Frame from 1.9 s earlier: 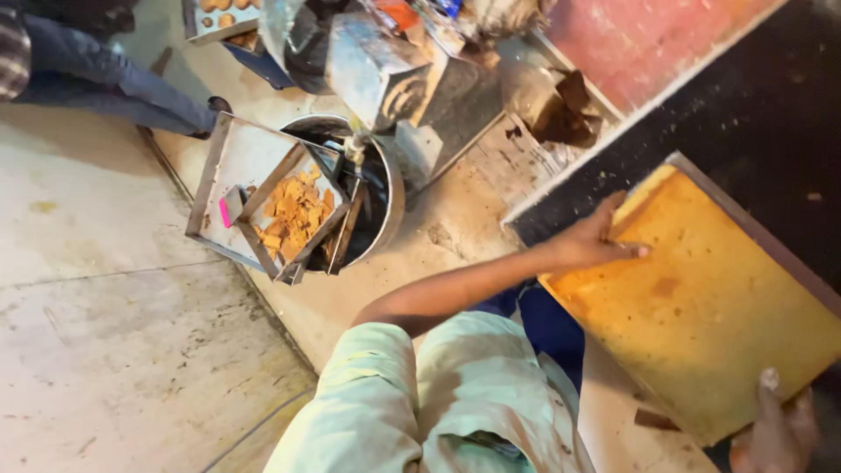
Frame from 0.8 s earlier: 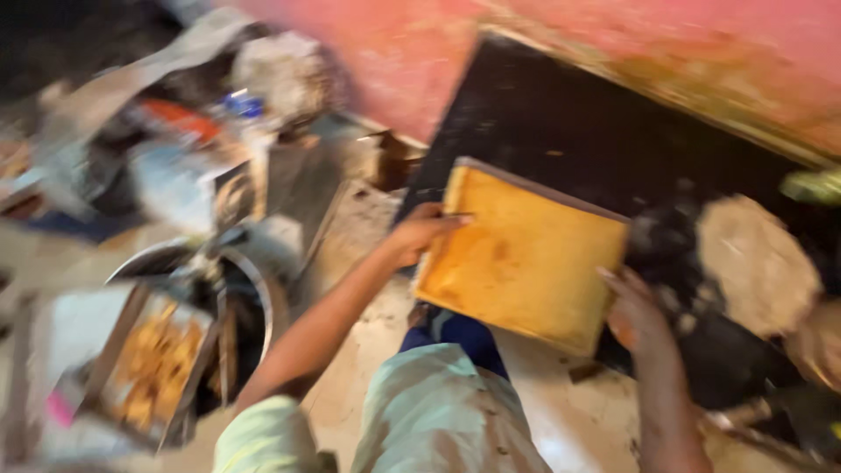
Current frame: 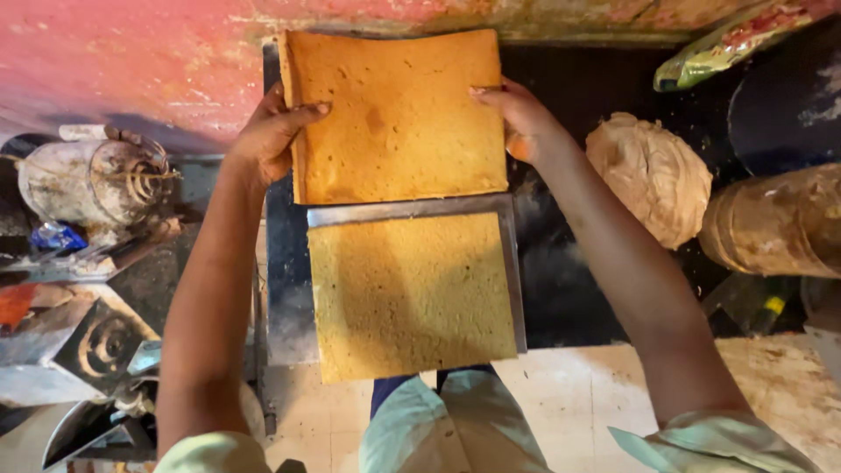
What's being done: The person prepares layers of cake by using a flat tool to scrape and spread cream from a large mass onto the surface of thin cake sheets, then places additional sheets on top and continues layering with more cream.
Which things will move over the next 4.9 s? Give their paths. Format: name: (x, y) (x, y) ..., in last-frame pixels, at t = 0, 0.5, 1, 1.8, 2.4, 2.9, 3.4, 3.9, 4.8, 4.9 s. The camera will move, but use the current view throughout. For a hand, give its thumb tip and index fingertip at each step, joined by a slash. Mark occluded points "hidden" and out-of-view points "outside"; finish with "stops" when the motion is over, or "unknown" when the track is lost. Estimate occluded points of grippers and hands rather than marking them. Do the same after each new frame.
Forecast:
pale yellow cake sheet: (413, 294) (413, 294) (415, 271) (415, 270) (423, 266) stops
left hand: (322, 112)/(307, 84) (333, 260)/(296, 223) (345, 291)/(308, 259) (347, 292)/(318, 262) (389, 299)/(382, 257) (399, 299)/(393, 258) (411, 291)/(403, 247) (451, 282)/(460, 241) (447, 279)/(451, 239) (449, 279)/(453, 239)
right hand: (476, 95)/(468, 85) (500, 213)/(518, 185) (484, 275)/(508, 243) (498, 276)/(514, 242) (460, 227)/(457, 218) (451, 208)/(454, 207) (511, 308)/(522, 308) (609, 420)/(630, 409) (829, 278)/(830, 276) (826, 288)/outside

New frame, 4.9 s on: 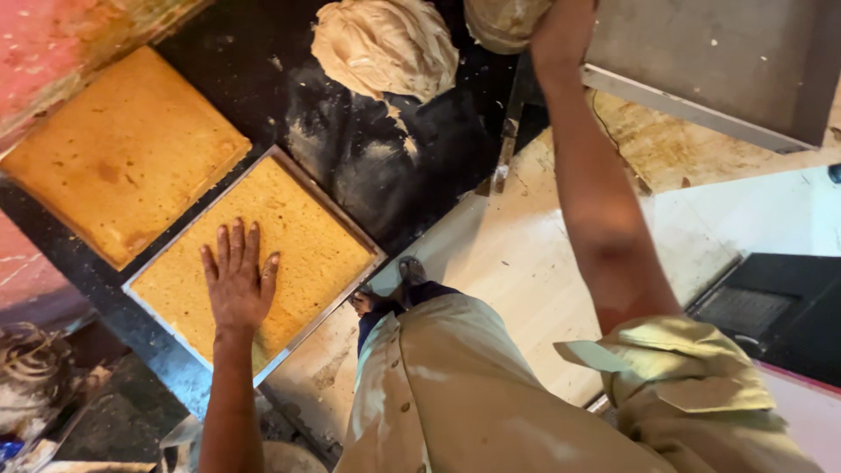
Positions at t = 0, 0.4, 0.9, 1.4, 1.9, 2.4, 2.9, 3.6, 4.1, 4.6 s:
long metal palette knife: (510, 129) (510, 129) (550, 142) (474, 189) (463, 143) (453, 138) (444, 151) (432, 167) (454, 170) (427, 168)
left hand: (276, 257)/(253, 224) (278, 253)/(255, 221) (272, 250)/(248, 217) (268, 255)/(243, 219) (259, 316)/(220, 291) (267, 312)/(226, 293) (259, 303)/(219, 279) (267, 302)/(222, 277) (268, 311)/(227, 291) (267, 320)/(227, 294)
right hand: (558, 11)/outside (505, 116)/(538, 73) (535, 176)/(557, 133) (489, 233)/(480, 219) (473, 151)/(458, 119) (471, 150)/(464, 126) unknown

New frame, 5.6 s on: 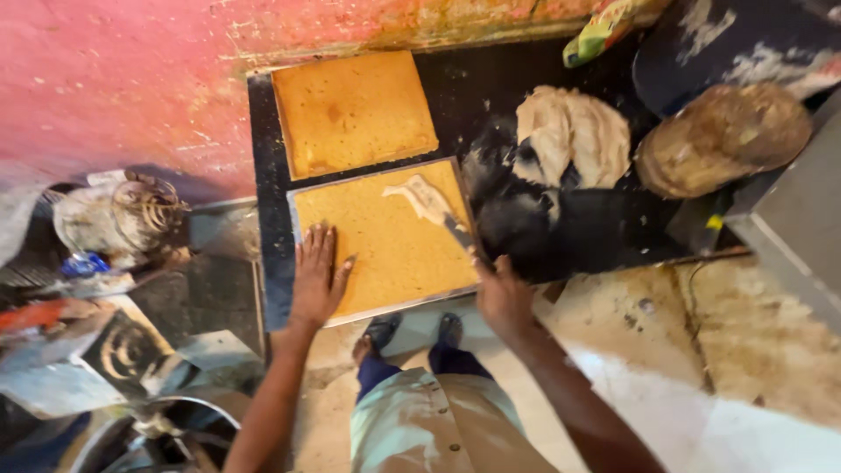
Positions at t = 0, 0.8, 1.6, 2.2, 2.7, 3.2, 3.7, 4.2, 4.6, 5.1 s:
long metal palette knife: (463, 239) (351, 229) (409, 229) (421, 232) (333, 225) (386, 254) (406, 262) (577, 172) (541, 242) (453, 190)
left hand: (348, 262)/(327, 229) (313, 236)/(292, 208) (312, 238)/(296, 209) (312, 236)/(296, 208) (306, 235)/(276, 211) (296, 236)/(258, 217) (327, 237)/(285, 212) (322, 241)/(284, 217) stops
right hand: (481, 282)/(475, 256) (370, 272)/(369, 250) (417, 254)/(414, 234) (422, 268)/(416, 254) (344, 262)/(340, 246) (407, 295)/(400, 277) (429, 295)/(427, 291) (586, 200)/(580, 184) (563, 262)/(555, 255) (464, 233)/(458, 208)

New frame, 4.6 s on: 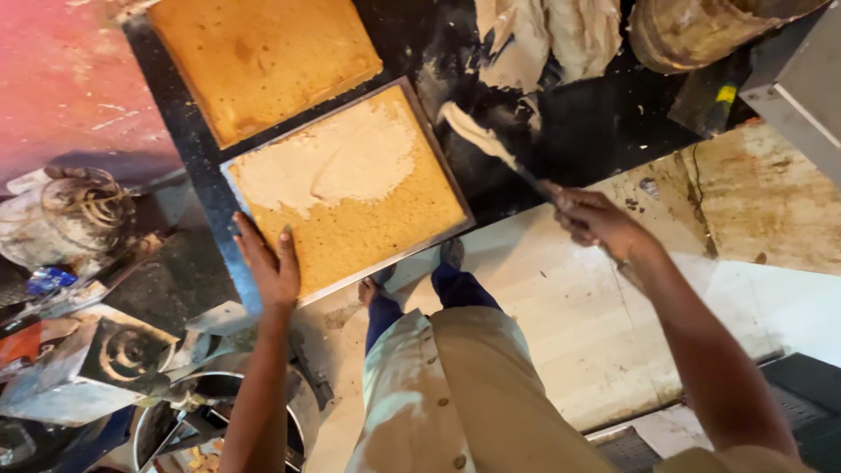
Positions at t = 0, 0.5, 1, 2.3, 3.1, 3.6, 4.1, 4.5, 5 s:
long metal palette knife: (532, 181) (424, 145) (363, 232) (406, 258) (518, 76) (481, 234) (423, 233) (369, 304) (541, 105)
left hand: (286, 233)/(237, 215) (284, 230)/(237, 212) (252, 231)/(216, 210) (332, 282)/(250, 235) (329, 291)/(249, 240) (331, 287)/(251, 232) stops
right hand: (559, 200)/(548, 193) (446, 194)/(434, 165) (387, 261)/(372, 250) (442, 301)/(424, 274) (529, 101)/(531, 102) (509, 251)/(499, 233) (448, 265)/(441, 256) (399, 338)/(385, 313) (547, 136)/(544, 131)

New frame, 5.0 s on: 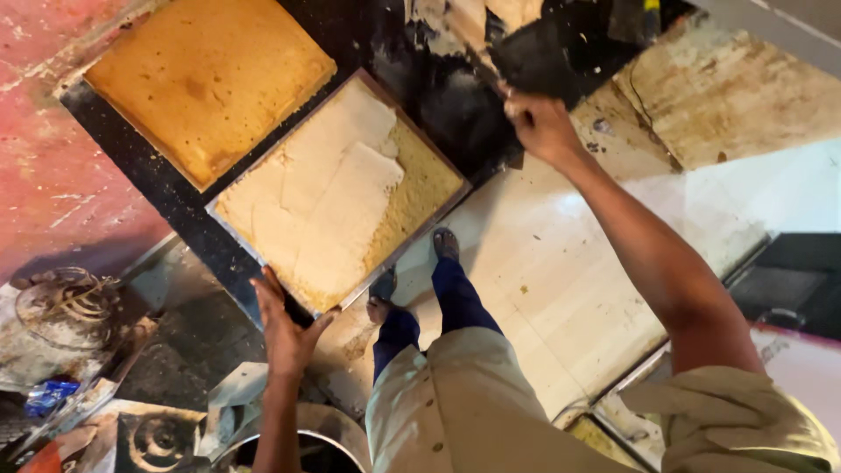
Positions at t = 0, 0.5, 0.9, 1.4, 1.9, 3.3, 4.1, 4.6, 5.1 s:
long metal palette knife: (497, 81) (472, 84) (470, 198) (413, 285) (437, 222) (488, 219) (378, 310) (452, 221) (432, 244)
left hand: (336, 314)/(248, 281) (331, 320)/(241, 287) (338, 313)/(254, 275) (337, 305)/(253, 271) (338, 306)/(251, 274) (340, 311)/(258, 271) (344, 293)/(272, 262) stops
right hand: (510, 110)/(506, 106) (504, 103)/(488, 99) (500, 232)/(487, 210) (444, 306)/(431, 294) (477, 260)/(460, 244) (523, 235)/(518, 230) (419, 332)/(405, 320) (474, 263)/(468, 239) (465, 279)/(458, 273)

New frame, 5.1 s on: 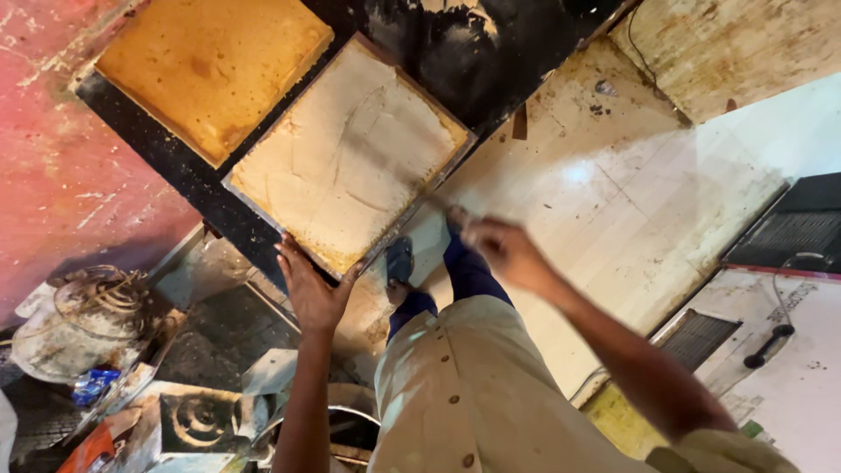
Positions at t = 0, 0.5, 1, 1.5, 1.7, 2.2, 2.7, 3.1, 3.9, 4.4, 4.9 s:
long metal palette knife: (440, 205) (540, 31) (498, 38) (465, 30) outside (417, 130) (354, 158) (276, 218) (313, 214) (410, 120) (435, 146)
left hand: (360, 265)/(282, 239) (349, 271)/(269, 245) (336, 278)/(258, 251) (340, 276)/(261, 247) (345, 274)/(265, 246) (342, 281)/(259, 253) (321, 279)/(240, 254) (324, 283)/(239, 258) (331, 280)/(237, 262) (339, 287)/(247, 264) (270, 172)/(269, 165)
right hand: (475, 237)/(468, 232) (546, 50)/(536, 30) (518, 66)/(508, 48) (483, 50)/(472, 27) (469, 21)/outside (458, 153)/(434, 130) (375, 187)/(361, 178) (310, 245)/(295, 233) (348, 240)/(330, 226) (436, 143)/(424, 130) (460, 177)/(448, 156)

